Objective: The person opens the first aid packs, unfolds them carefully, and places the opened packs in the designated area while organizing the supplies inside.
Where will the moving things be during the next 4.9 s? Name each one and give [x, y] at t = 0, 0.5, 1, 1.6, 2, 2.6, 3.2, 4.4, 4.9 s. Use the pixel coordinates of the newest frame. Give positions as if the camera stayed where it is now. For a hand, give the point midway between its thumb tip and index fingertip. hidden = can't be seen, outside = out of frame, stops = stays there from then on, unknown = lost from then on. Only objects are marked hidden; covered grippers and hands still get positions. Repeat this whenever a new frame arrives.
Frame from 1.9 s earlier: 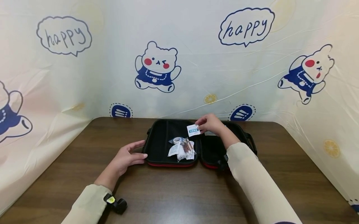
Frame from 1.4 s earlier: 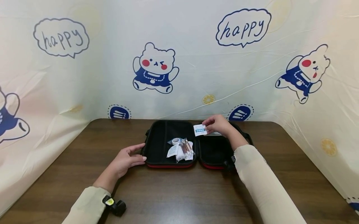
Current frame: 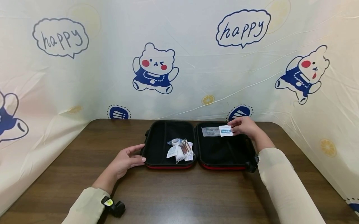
white sachet with blue label: [225, 131] [233, 132] [236, 135] [231, 139] [224, 140] stops
right hand: [225, 128] [232, 130] [235, 133] [228, 136] [223, 138] [221, 137] [223, 134] [195, 135] [185, 137]

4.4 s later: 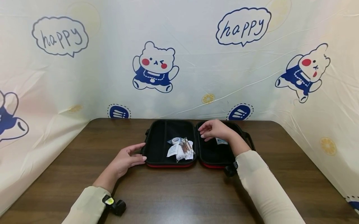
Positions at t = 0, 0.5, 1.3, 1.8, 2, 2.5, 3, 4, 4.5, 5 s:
white square sachet with fine print: [173, 151] [173, 151] [173, 151] [172, 150] [172, 149] [175, 144] [181, 139] [207, 136] [220, 136] [232, 138]
right hand: [195, 134] [185, 136] [173, 142] [170, 145] [170, 144] [174, 139] [181, 136] [206, 133] [219, 132] [229, 133]

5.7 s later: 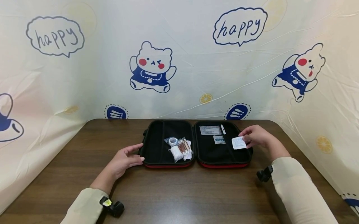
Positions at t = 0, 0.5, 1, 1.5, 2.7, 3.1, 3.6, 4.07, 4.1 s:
white square sachet with fine print: [239, 143] [234, 146] [226, 149] [222, 150] stops
right hand: [235, 139] [230, 142] [225, 146] [222, 146] [219, 140] [209, 138] [194, 136] [185, 137] [185, 138]

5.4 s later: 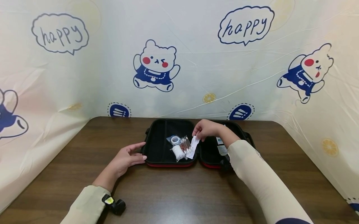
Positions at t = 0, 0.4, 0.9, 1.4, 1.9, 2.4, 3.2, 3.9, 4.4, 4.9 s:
long wrapped adhesive bandage: [193, 147] [197, 144] [203, 139] [211, 135] [219, 138] [227, 143] [240, 147] [249, 153] [245, 155] [240, 156]
right hand: [190, 138] [197, 137] [206, 132] [215, 130] [224, 134] [232, 140] [245, 143] [255, 148] [249, 151] [242, 152]

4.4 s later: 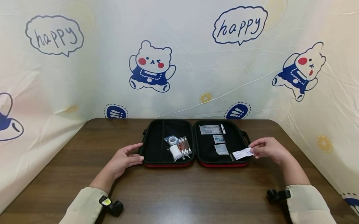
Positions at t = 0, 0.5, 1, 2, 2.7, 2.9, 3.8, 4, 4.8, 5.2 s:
long wrapped adhesive bandage: [241, 154] [236, 155] [230, 156] [224, 158] stops
left hand: [137, 151] [137, 151] [137, 151] [137, 151] [137, 152] [136, 152] [126, 148] [123, 146] [126, 143] [135, 145]
right hand: [245, 150] [239, 151] [233, 154] [230, 157] [230, 157] [229, 157] [240, 149] [244, 147] [246, 142] [242, 143]

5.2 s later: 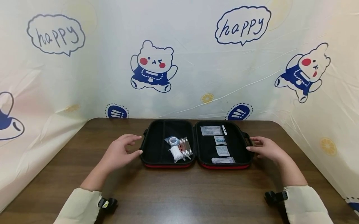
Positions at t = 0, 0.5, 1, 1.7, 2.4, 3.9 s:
left hand: [136, 145] [149, 146] [159, 140] [165, 138] [166, 136] [162, 134]

